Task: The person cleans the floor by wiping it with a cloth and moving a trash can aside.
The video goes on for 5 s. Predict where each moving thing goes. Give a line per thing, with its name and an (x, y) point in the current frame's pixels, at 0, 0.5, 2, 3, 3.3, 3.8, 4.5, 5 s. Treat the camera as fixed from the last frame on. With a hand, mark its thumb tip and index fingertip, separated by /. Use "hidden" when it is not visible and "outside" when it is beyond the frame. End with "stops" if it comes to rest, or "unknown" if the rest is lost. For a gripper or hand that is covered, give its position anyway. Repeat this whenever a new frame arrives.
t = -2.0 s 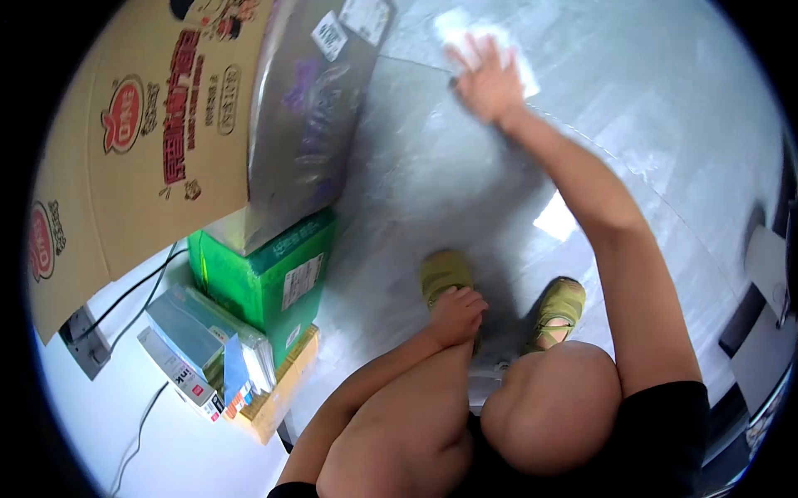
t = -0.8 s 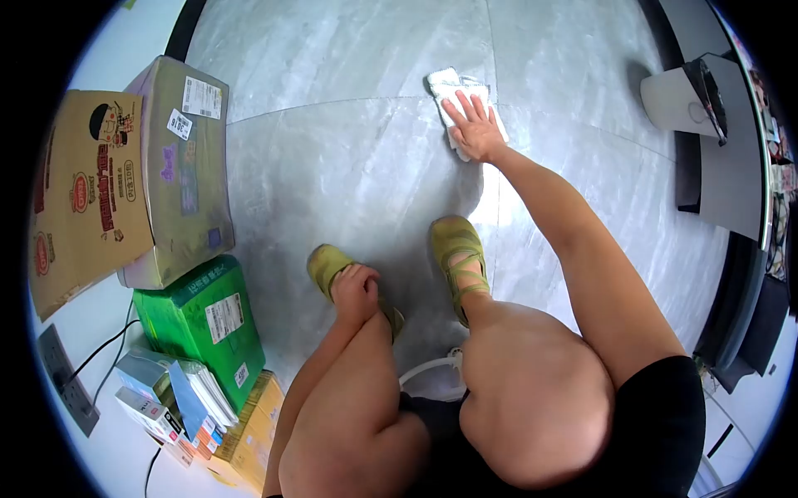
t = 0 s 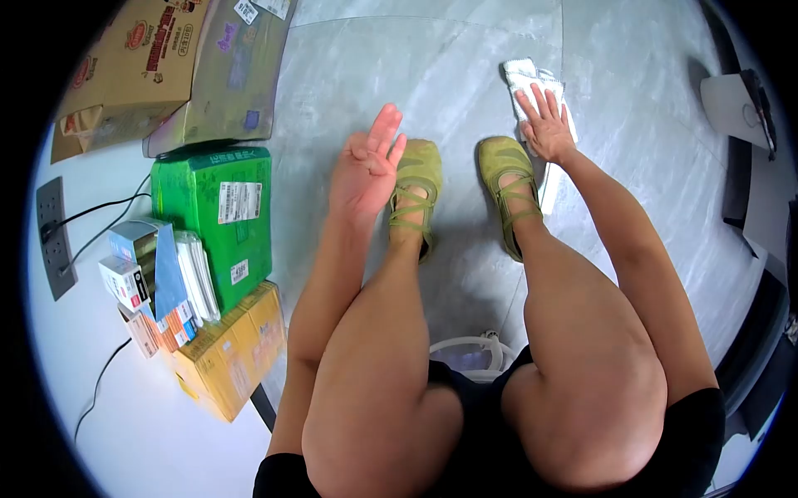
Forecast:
white cleaning cloth: (537, 100) (539, 104) (538, 97) (565, 132) (576, 155) (585, 180) (622, 92) (569, 301)
left hand: (385, 162)/(360, 149) (383, 138)/(363, 157) (404, 106)/(385, 119) (435, 133)/(440, 90) (417, 165)/(428, 139) (436, 186)/(450, 182) (425, 207)/(440, 213) (431, 192)/(441, 201)
right hand: (526, 123)/(519, 93) (527, 129)/(520, 99) (530, 126)/(521, 94) (556, 172)/(551, 137) (570, 185)/(561, 155) (571, 207)/(571, 175) (602, 101)/(610, 79) (551, 320)/(557, 297)

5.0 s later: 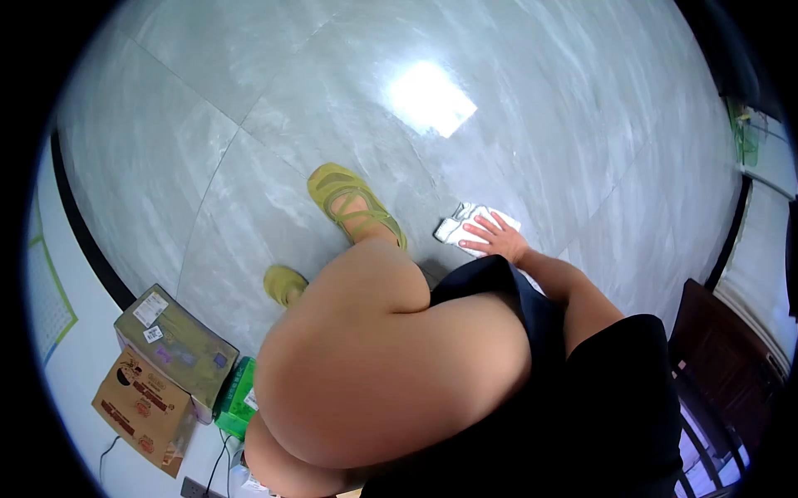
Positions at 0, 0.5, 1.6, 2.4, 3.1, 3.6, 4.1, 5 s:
white cleaning cloth: (478, 229) (334, 63) (466, 92) (479, 108) (334, 42) (566, 169) (572, 108) (564, 79)
left hand: (302, 306)/(308, 308) (293, 242)/(295, 244) (307, 207)/(310, 209) (296, 209)/(303, 208) (292, 206)/(302, 206) (293, 207)/(301, 206) (319, 178)/(328, 182) (359, 131)/(360, 133)
right hand: (483, 255)/(460, 243) (327, 90)/(317, 66) (436, 105)/(450, 81) (461, 134)/(463, 106) (321, 66)/(310, 49) (545, 168)/(565, 158) (552, 97)/(568, 90) (546, 69)/(559, 64)

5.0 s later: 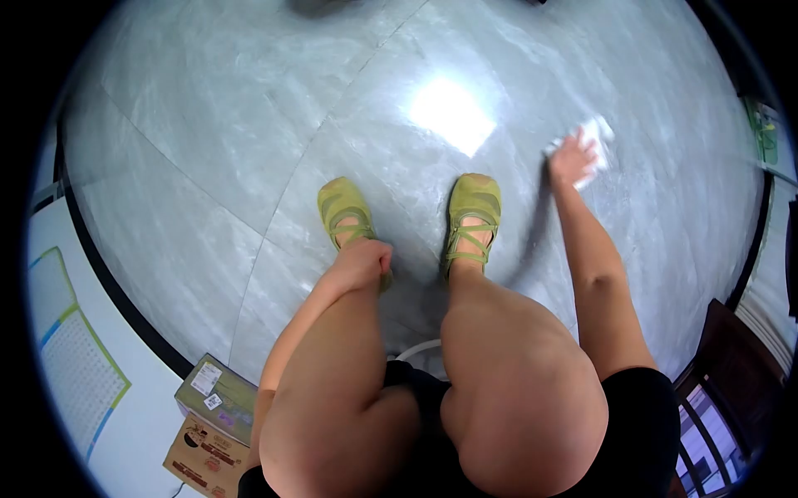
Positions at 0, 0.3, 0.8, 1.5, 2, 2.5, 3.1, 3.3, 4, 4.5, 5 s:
white cleaning cloth: (585, 148) (376, 116) (543, 99) (329, 126) (526, 66) (610, 227) (519, 94) (474, 108) (656, 221) (566, 64) (569, 61)
left hand: (378, 268)/(380, 271) (380, 260)/(383, 262) (369, 261)/(375, 263) (374, 258)/(378, 261) (370, 257)/(376, 259) (362, 254)/(373, 259) (362, 254)/(375, 259) (363, 256)/(377, 261) (361, 256)/(375, 259) (382, 250)/(388, 253) (376, 248)/(385, 254)
right hand: (565, 139)/(579, 129) (369, 149)/(354, 128) (526, 110)/(533, 88) (332, 160)/(312, 147) (499, 66)/(515, 50) (593, 226)/(610, 217) (492, 116)/(487, 92) (464, 140)/(451, 114) (652, 203)/(661, 208) (544, 66)/(545, 50) (542, 69)/(553, 50)

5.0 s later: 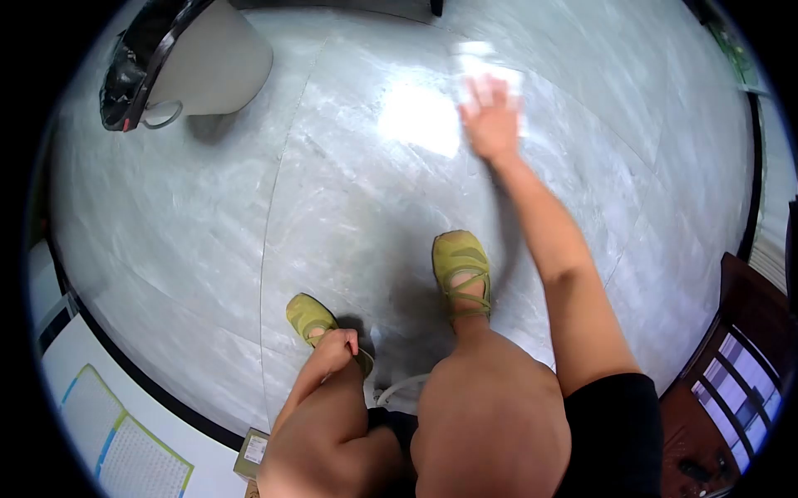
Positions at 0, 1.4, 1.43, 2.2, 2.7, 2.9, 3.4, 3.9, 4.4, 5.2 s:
white cleaning cloth: (490, 85) (492, 76) (489, 77) (309, 80) (289, 166) (289, 166) (289, 166) (289, 166) (289, 166) (251, 249)
white trash can with black liner: (190, 62) (190, 62) (190, 62) (190, 62) (198, 63) (212, 62) (601, 109) (622, 27) stops
left hand: (345, 348)/(354, 351) (339, 343)/(345, 344) (340, 344)/(345, 344) (335, 334)/(342, 330) (333, 325)/(336, 323) (333, 326)/(336, 324) (334, 322)/(338, 321) (335, 320)/(338, 320) (333, 320)/(336, 319) (331, 324)/(331, 323)
right hand: (461, 107)/(467, 78) (462, 86)/(476, 62) (458, 85)/(472, 62) (290, 120)/(290, 85) (139, 49)/(193, 40) (169, 39)/(197, 40) (707, 157)/(692, 153) (691, 71)/(671, 71) (289, 208)/(260, 187) (266, 267)/(246, 260)

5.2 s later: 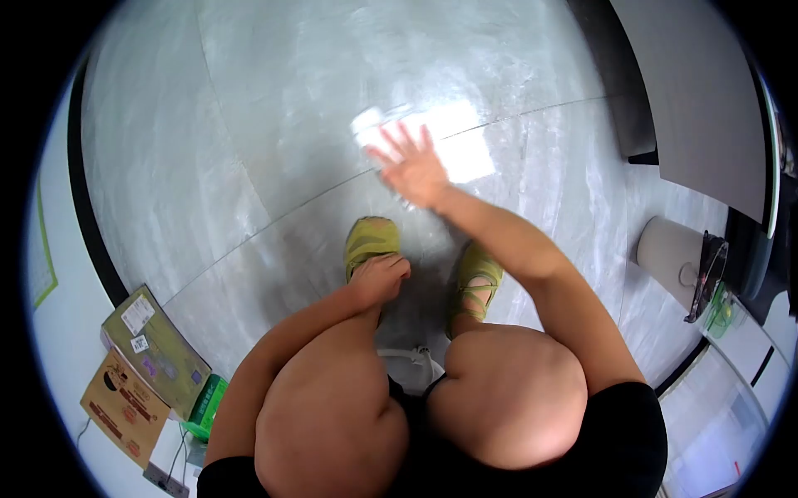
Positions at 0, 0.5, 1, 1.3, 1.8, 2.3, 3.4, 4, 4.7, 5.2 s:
white cleaning cloth: (397, 147) (594, 111) (372, 88) (416, 73) (575, 77) (334, 149) (319, 160) (262, 181) (260, 117) (191, 254)
left hand: (398, 275)/(402, 275) (398, 277)/(405, 275) (399, 276)/(405, 276) (400, 276)/(408, 275) (397, 278)/(402, 274) (376, 288)/(382, 282) (264, 301)/(264, 301) (253, 304)/(253, 305) stops
right hand: (383, 172)/(369, 146) (579, 102)/(596, 95) (356, 121)/(336, 106) (412, 110)/(392, 88) (555, 66)/(568, 54) (342, 175)/(318, 150) (322, 188)/(309, 151) (268, 199)/(252, 175) (255, 133)/(256, 101) (212, 274)/(194, 270)

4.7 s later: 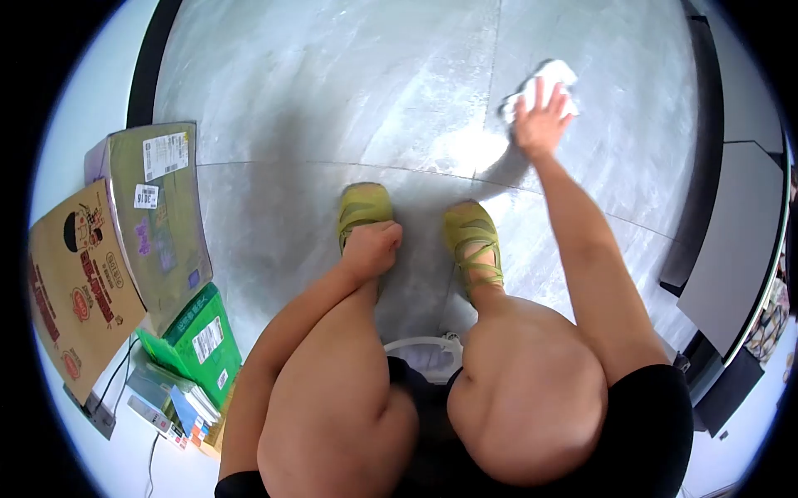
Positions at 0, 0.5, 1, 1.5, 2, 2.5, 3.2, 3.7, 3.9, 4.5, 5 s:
white cleaning cloth: (544, 96) (353, 135) (483, 37) (370, 54) (323, 120) (355, 35) (237, 79) (210, 134) (265, 8) (273, 93) outside
left hand: (390, 242)/(393, 244) (391, 243)/(393, 244) (369, 236)/(371, 235) (368, 240)/(370, 240) (374, 250)/(376, 239) (296, 217)/(295, 209) (283, 198)/(282, 196) (284, 201)/(283, 195) (283, 200)/(280, 196) (283, 199)/(282, 198) (265, 140)/(267, 142)
right hand: (520, 98)/(542, 78) (359, 176)/(334, 155) (462, 45)/(470, 21) (360, 88)/(347, 60) (333, 155)/(305, 129) (341, 57)/(339, 29) (239, 106)/(221, 90) (228, 145)/(204, 145) (260, 32)/(251, 12) (295, 118)/(264, 111) (462, 3)/outside

